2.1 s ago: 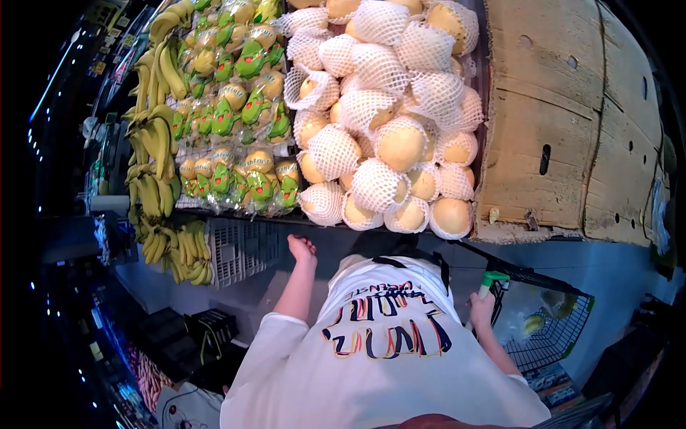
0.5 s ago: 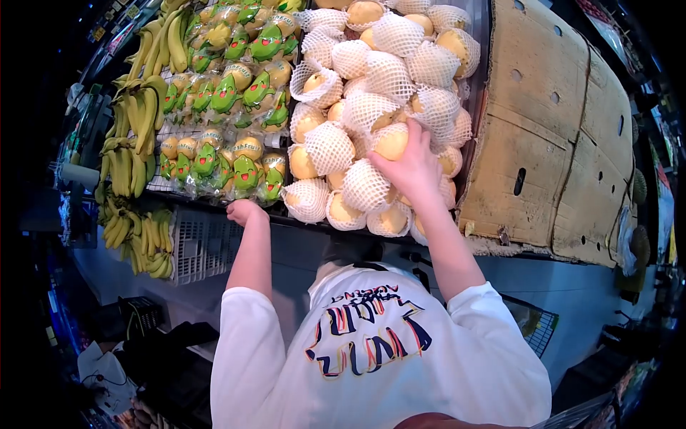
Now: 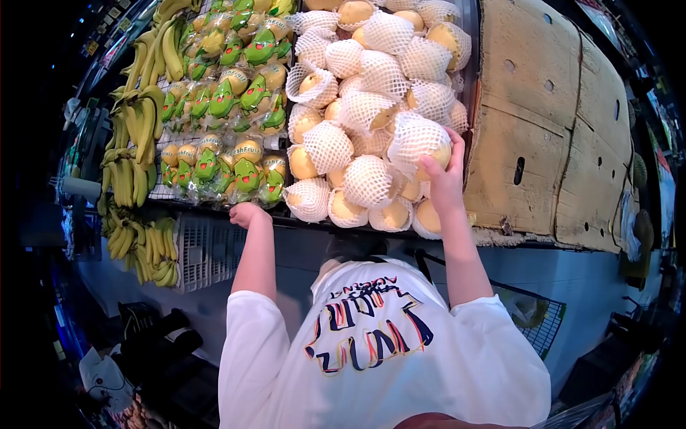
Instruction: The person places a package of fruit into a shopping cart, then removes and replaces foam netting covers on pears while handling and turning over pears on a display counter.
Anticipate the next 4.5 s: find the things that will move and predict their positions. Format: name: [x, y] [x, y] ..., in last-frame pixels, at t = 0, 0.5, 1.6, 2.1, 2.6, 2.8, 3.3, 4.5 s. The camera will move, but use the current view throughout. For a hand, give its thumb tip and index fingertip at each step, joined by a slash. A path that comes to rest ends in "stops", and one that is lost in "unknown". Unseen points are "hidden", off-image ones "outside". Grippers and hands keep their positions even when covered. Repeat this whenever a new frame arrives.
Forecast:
large yellow pear: [420, 146] [444, 203] [410, 243] [428, 252] [419, 221] [416, 217] [430, 207] [437, 210]
white foam net sleeve: [416, 143] [441, 207] [345, 178] [335, 210] [353, 237] [361, 264] [279, 234] [162, 263]
left hand: [230, 213]/[235, 213] [237, 212]/[236, 211] [351, 218]/[362, 184] [323, 223]/[357, 211] [358, 237]/[368, 228] [368, 257]/[389, 249] [285, 225]/[289, 203] [136, 270]/[136, 227]
right hand: [425, 156]/[440, 127] [496, 205]/[453, 178] [480, 237]/[418, 210] [489, 241]/[438, 227] [479, 218]/[425, 200] [472, 211]/[424, 197] [476, 212]/[444, 189] [483, 215]/[451, 194]

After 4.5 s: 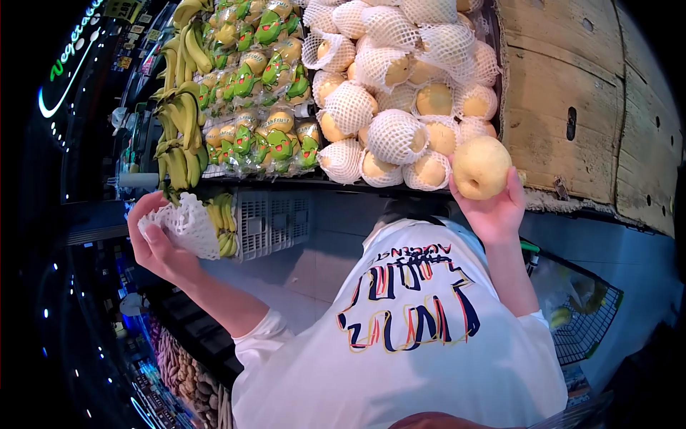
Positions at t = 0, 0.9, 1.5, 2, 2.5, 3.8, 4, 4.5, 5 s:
large yellow pear: [480, 167] [464, 172] [468, 181] [447, 192] [471, 164] [496, 165] [498, 166] [491, 172] [495, 179]
white foam net sleeve: [187, 225] [349, 216] [408, 204] [416, 252] [406, 201] [432, 157] [432, 156] [440, 161] [444, 173]
left hand: [143, 223]/[153, 194] [335, 208]/[357, 196] [445, 235]/[433, 149] [459, 227]/[441, 152] [401, 148]/[399, 128] [417, 148]/[416, 143] [417, 146]/[416, 139] [425, 157]/[429, 151] [420, 172]/[442, 168]
right hand: [517, 166]/[481, 143] [500, 158]/[455, 146] [487, 190]/[473, 141] [429, 220]/[479, 169] [473, 183]/[483, 137] [537, 177]/[488, 135] [539, 179]/[487, 136] [530, 183]/[481, 138] [527, 193]/[482, 144]

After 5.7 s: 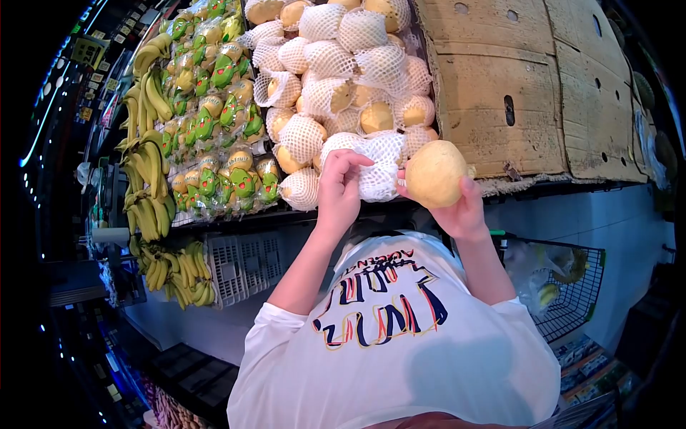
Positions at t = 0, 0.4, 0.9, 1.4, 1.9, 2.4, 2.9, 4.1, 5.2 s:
large yellow pear: [436, 174] [429, 180] [426, 175] [425, 175] [413, 171] [414, 168] [417, 166] [375, 173] [375, 171]
white foam net sleeve: [379, 167] [380, 170] [384, 167] [385, 178] [379, 160] [390, 156] [403, 157] [370, 173] [375, 174]
left hand: [355, 175]/[368, 165] [360, 180]/[376, 173] [378, 183]/[366, 185] [366, 186]/[379, 164] [389, 196]/[387, 147] [394, 197]/[419, 160] [410, 200]/[437, 177] [364, 189]/[386, 168] [391, 200]/[364, 143]
right hand: [466, 177]/[421, 149] [457, 181]/[416, 157] [449, 178]/[412, 153] [447, 178]/[414, 155] [422, 179]/[415, 151] [395, 193]/[421, 147] [406, 181]/[436, 140] [397, 179]/[399, 167] [406, 195]/[411, 180]

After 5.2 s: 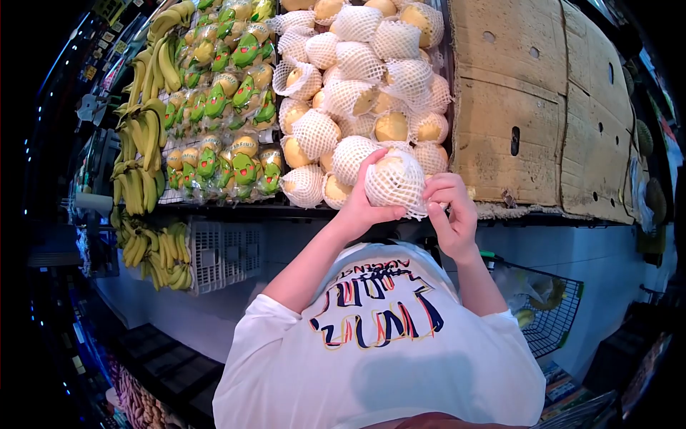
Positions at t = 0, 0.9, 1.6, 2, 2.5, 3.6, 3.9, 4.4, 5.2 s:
large yellow pear: [394, 180] [403, 188] outside outside outside hidden hidden hidden hidden
white foam net sleeve: [394, 183] [403, 194] outside outside outside hidden hidden hidden hidden
pear in white foam net: [316, 133] [316, 133] [316, 133] [316, 133] [316, 133] [316, 133] [316, 133] [315, 134] [299, 144]
left hand: [405, 211]/[384, 151] [400, 203]/[400, 161] [384, 173]/[378, 152] [381, 165]/[376, 151] [385, 170]/[380, 152] [305, 195]/[276, 180] [322, 193]/[284, 173] [319, 160]/[292, 120] [321, 163]/[271, 131]
right hand: [422, 208]/[430, 195] [403, 221]/[413, 158] outside outside outside [424, 175]/[432, 180] stops

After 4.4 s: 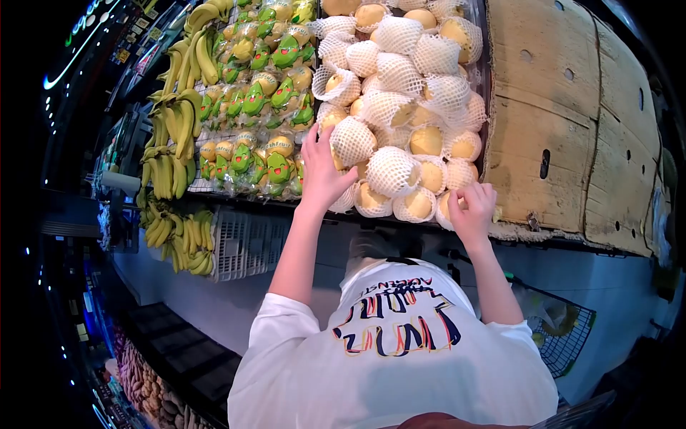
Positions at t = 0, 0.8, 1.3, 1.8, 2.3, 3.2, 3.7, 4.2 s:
pear in white foam net: [352, 142] [335, 150] [325, 159] [354, 135] [350, 140] stops
pear in white foam net: [363, 58] [363, 58] [363, 58] [363, 58] [363, 58] [363, 58] [395, 40] [371, 17]
left hand: [354, 168]/[330, 127] [356, 172]/[310, 136] [331, 169]/[306, 146] [365, 156]/[356, 123] [339, 155]/[347, 117] [351, 43]/[355, 17] [385, 49]/[419, 33] [392, 34]/[364, 6]

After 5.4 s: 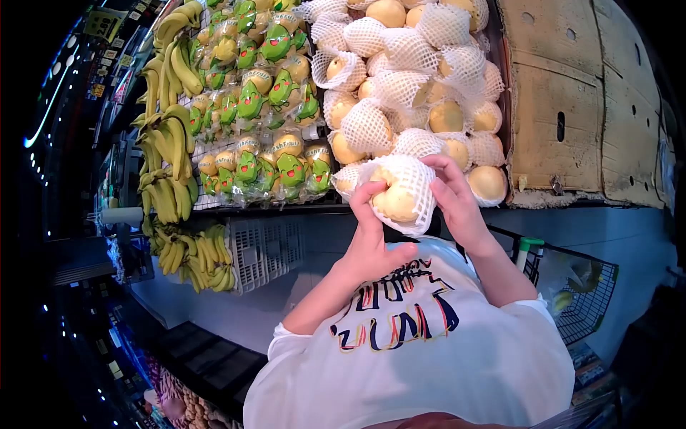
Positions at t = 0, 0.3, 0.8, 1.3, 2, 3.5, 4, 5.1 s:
pear in white foam net: [399, 193] [382, 189] [375, 200] [371, 206] [393, 241] [428, 258] [413, 251] [426, 241]
left hand: [421, 243]/[379, 180] [382, 220]/[344, 164] [362, 226]/[324, 171] [353, 232]/[302, 187] [380, 300]/[339, 210] [401, 267]/[353, 231] [392, 301]/[340, 204] [406, 288]/[349, 202]
right hand: [432, 180]/[420, 161] [401, 176]/[392, 162] [380, 189]/[376, 178] [358, 190]/[355, 178] [404, 265]/[398, 209] [420, 278]/[404, 201] [403, 301]/[404, 195] [453, 247]/[396, 174]

